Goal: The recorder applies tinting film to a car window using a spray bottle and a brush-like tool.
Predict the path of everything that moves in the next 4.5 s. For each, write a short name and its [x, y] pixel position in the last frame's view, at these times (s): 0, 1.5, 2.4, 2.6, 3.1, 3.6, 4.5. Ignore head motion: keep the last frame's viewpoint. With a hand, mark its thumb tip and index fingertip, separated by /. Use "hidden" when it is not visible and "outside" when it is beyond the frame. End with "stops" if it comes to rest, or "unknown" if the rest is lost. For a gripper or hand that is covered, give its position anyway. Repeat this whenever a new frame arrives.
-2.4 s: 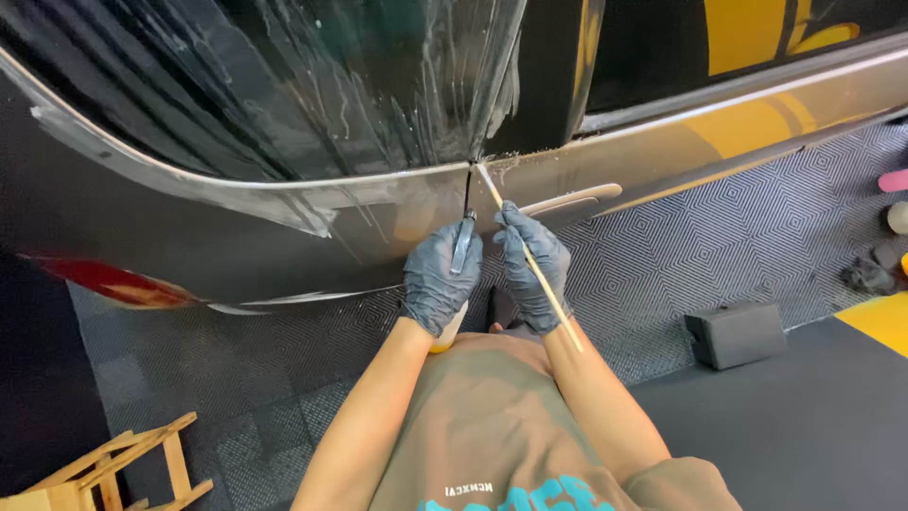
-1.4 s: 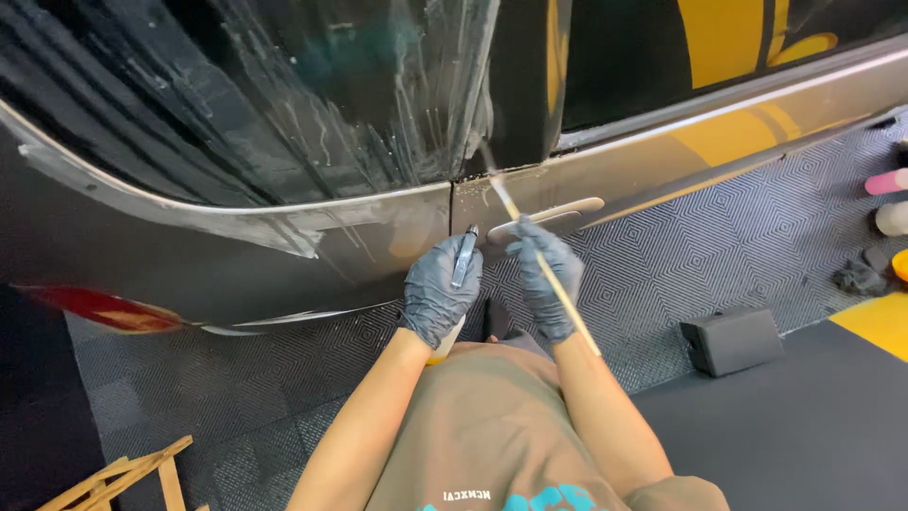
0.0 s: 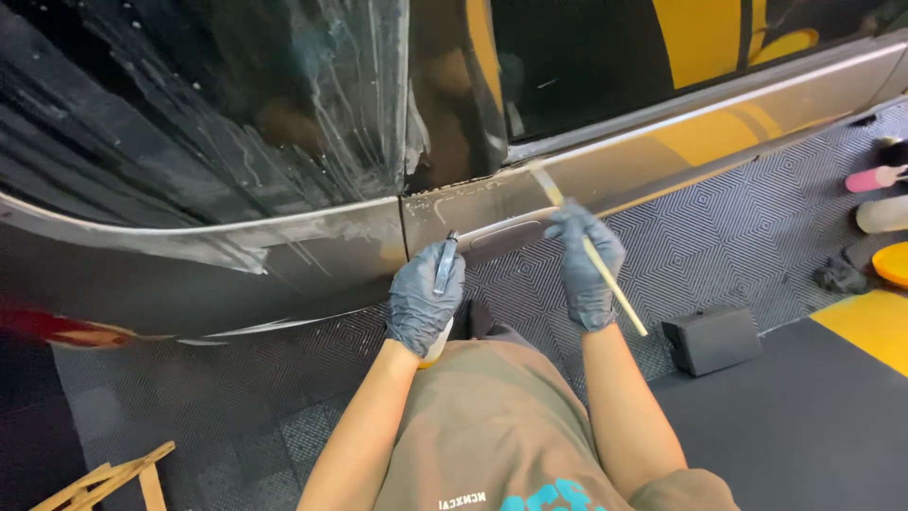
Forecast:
white spray bottle with grey trigger head: [437, 301] [346, 314] [344, 317] [343, 317] [356, 315] [358, 313] [377, 319]
long wooden-handled brush: [590, 251] [440, 284] [461, 273] [467, 269] [464, 263] [488, 255] [519, 248]
left hand: [460, 259]/[452, 250] [365, 274]/[364, 269] [365, 283]/[363, 277] [364, 282]/[362, 276] [377, 279]/[374, 272] [379, 276]/[375, 274] [394, 273]/[389, 272]
right hand: [569, 218]/[557, 215] [406, 260]/[399, 241] [428, 251]/[424, 230] [437, 246]/[431, 227] [429, 242]/[425, 225] [455, 234]/[450, 218] [482, 234]/[475, 217]

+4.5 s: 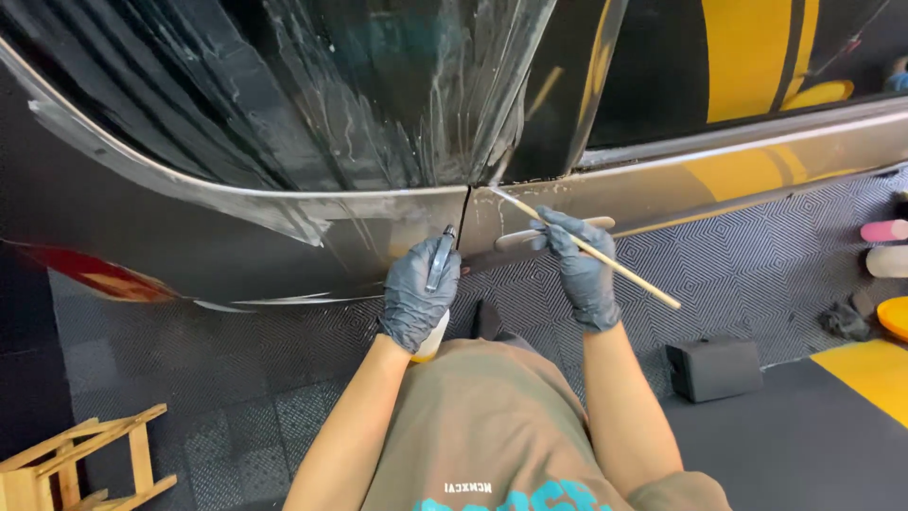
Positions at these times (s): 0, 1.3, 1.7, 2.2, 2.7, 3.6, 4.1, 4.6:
white spray bottle with grey trigger head: [431, 298] [436, 289] [422, 288] [379, 296] [332, 295] [307, 288] [315, 288] [324, 284]
long wooden-handled brush: [586, 247] [560, 239] [540, 266] [519, 274] [441, 288] [449, 285] [461, 295] [452, 297]
left hand: [455, 254]/[448, 254] [453, 241]/[446, 235] [433, 237]/[428, 231] [402, 253]/[400, 247] [364, 258]/[363, 251] [344, 253]/[346, 247] [353, 254]/[354, 246] [363, 257]/[366, 247]
right hand: [550, 228]/[544, 211] [521, 224]/[513, 204] [507, 239]/[502, 218] [484, 232]/[478, 220] [421, 248]/[418, 235] [441, 239]/[439, 229] [450, 243]/[451, 230] [439, 249]/[439, 236]

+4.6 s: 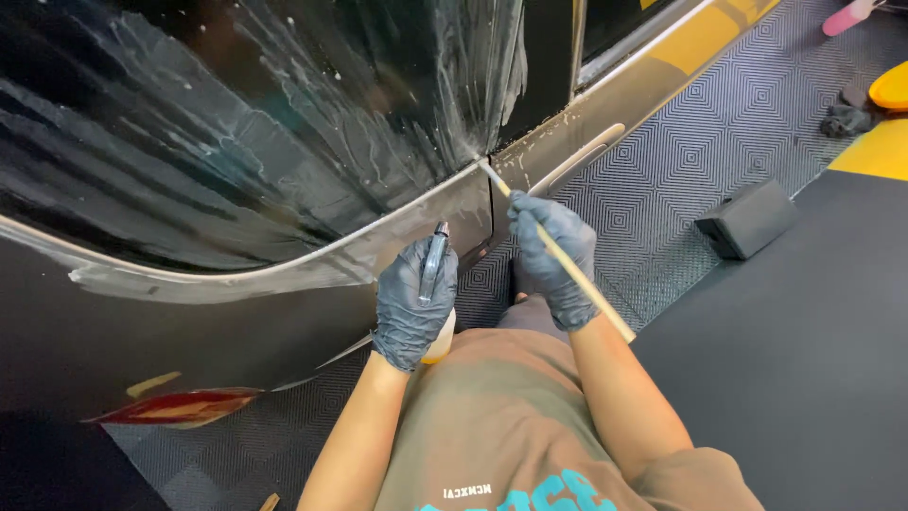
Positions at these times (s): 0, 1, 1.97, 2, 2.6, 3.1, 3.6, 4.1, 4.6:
white spray bottle with grey trigger head: [428, 299] [429, 298] [425, 300] [425, 299] [426, 301] [417, 306] [403, 314] [388, 328] [384, 341]
long wooden-handled brush: [556, 250] [537, 258] [592, 232] [591, 235] [572, 248] [536, 266] [521, 278] [524, 276] [511, 272]
left hand: [451, 256]/[446, 246] [449, 252]/[444, 246] [448, 256]/[443, 247] [448, 257]/[443, 247] [449, 258]/[442, 248] [438, 263]/[431, 253] [421, 267]/[416, 257] [408, 283]/[401, 271] [405, 298]/[397, 289]
right hand: [521, 212]/[513, 200] [504, 233]/[502, 217] [547, 202]/[536, 192] [550, 199]/[539, 189] [541, 214]/[536, 197] [489, 230]/[485, 218] [474, 252]/[469, 240] [481, 241]/[473, 226] [459, 238]/[455, 228]

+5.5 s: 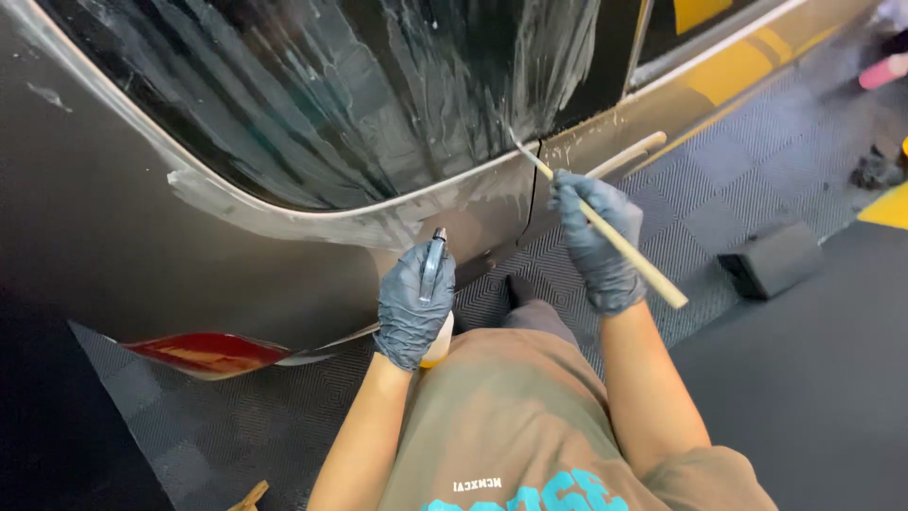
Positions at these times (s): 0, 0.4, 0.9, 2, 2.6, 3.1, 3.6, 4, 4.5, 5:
white spray bottle with grey trigger head: [428, 301] [476, 265] [509, 248] [555, 236] [554, 233] [516, 246] [406, 307] [310, 367] [244, 370] [234, 316]
long wooden-handled brush: [599, 223] [615, 207] [653, 194] [693, 172] [682, 164] [626, 181] [496, 225] [365, 230] [359, 283] [354, 264]
left hand: [450, 258]/[442, 250] [493, 219]/[483, 207] [524, 202]/[512, 194] [570, 190]/[557, 188] [566, 186]/[554, 184] [522, 199]/[508, 192] [398, 255]/[385, 246] [297, 305]/[286, 291] [233, 290]/[231, 280] [206, 225]/[205, 225]
right hand: [563, 184]/[556, 179] [566, 172]/[561, 160] [613, 163]/[611, 155] [643, 143]/[638, 133] [636, 140]/[627, 131] [574, 163]/[572, 153] [439, 221]/[423, 212] [279, 215]/[261, 206] [275, 247]/[267, 235] [245, 229]/[237, 207]

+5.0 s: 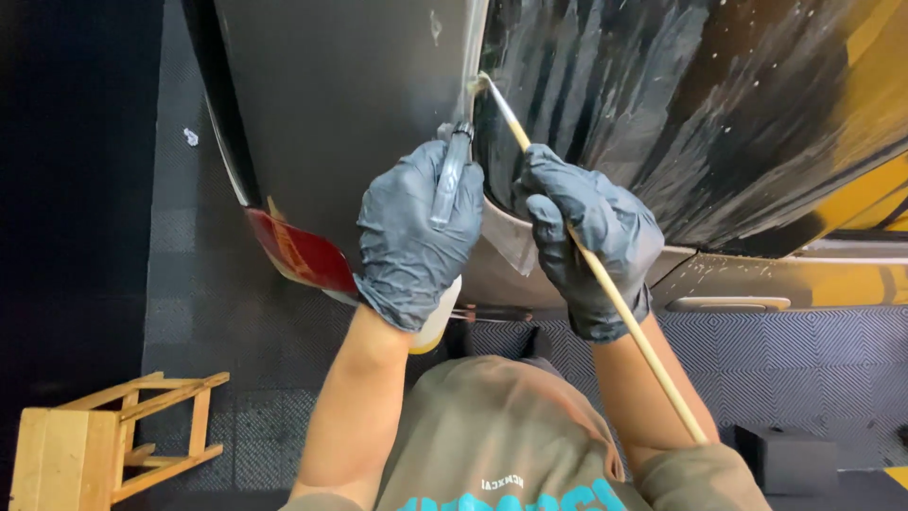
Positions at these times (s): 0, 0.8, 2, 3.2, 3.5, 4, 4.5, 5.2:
white spray bottle with grey trigger head: [440, 238] [437, 230] [461, 222] [452, 215] [445, 219] [433, 255] [425, 292] [442, 308]
long wooden-handled brush: [592, 261] [583, 255] [687, 252] [691, 159] [680, 200] [596, 303] [575, 328] [556, 326]
left hand: [478, 166]/[466, 164] [474, 148]/[465, 148] [508, 128]/[504, 123] [500, 123]/[486, 121] [490, 131]/[477, 137] [472, 181]/[462, 182] [457, 227]/[451, 225] [473, 250]/[468, 246]
right hand: [529, 190]/[539, 172] [505, 172]/[526, 150] [570, 146]/[570, 153] [600, 86]/[587, 93] [579, 93]/[575, 97] [519, 233]/[524, 220] [504, 265]/[510, 238] [529, 289]/[519, 264]

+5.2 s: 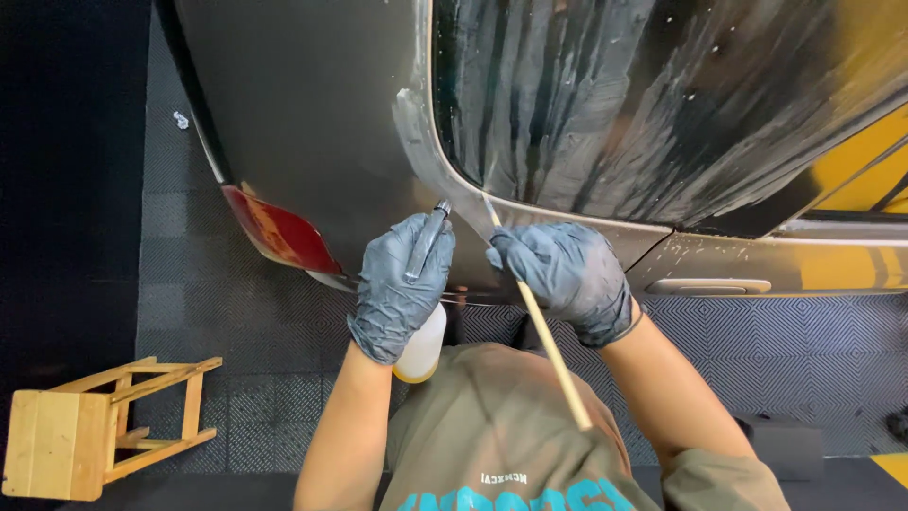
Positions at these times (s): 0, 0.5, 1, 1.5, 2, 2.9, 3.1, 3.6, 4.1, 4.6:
white spray bottle with grey trigger head: [418, 291] [424, 294] [428, 296] [434, 296] [461, 297] [492, 307] [519, 311] [555, 316] [548, 317] [511, 300]
long wooden-handled brush: [533, 308] [541, 315] [532, 298] [551, 311] [570, 310] [664, 313] [658, 316] [743, 313] [657, 317] [707, 322]
left hand: [449, 232]/[445, 228] [454, 237]/[451, 230] [457, 239]/[452, 237] [463, 240]/[458, 235] [493, 244]/[488, 241] [519, 256]/[513, 249] [547, 261]/[539, 252] [585, 264]/[571, 272] [580, 264]/[570, 268] [549, 264]/[544, 255]
right hand: [507, 271]/[496, 246] [516, 281]/[500, 251] [503, 266]/[490, 239] [525, 275]/[515, 246] [540, 277]/[533, 247] [639, 263]/[646, 249] [615, 270]/[620, 254] [706, 267]/[714, 252] [649, 263]/[636, 284] [676, 281]/[681, 264]

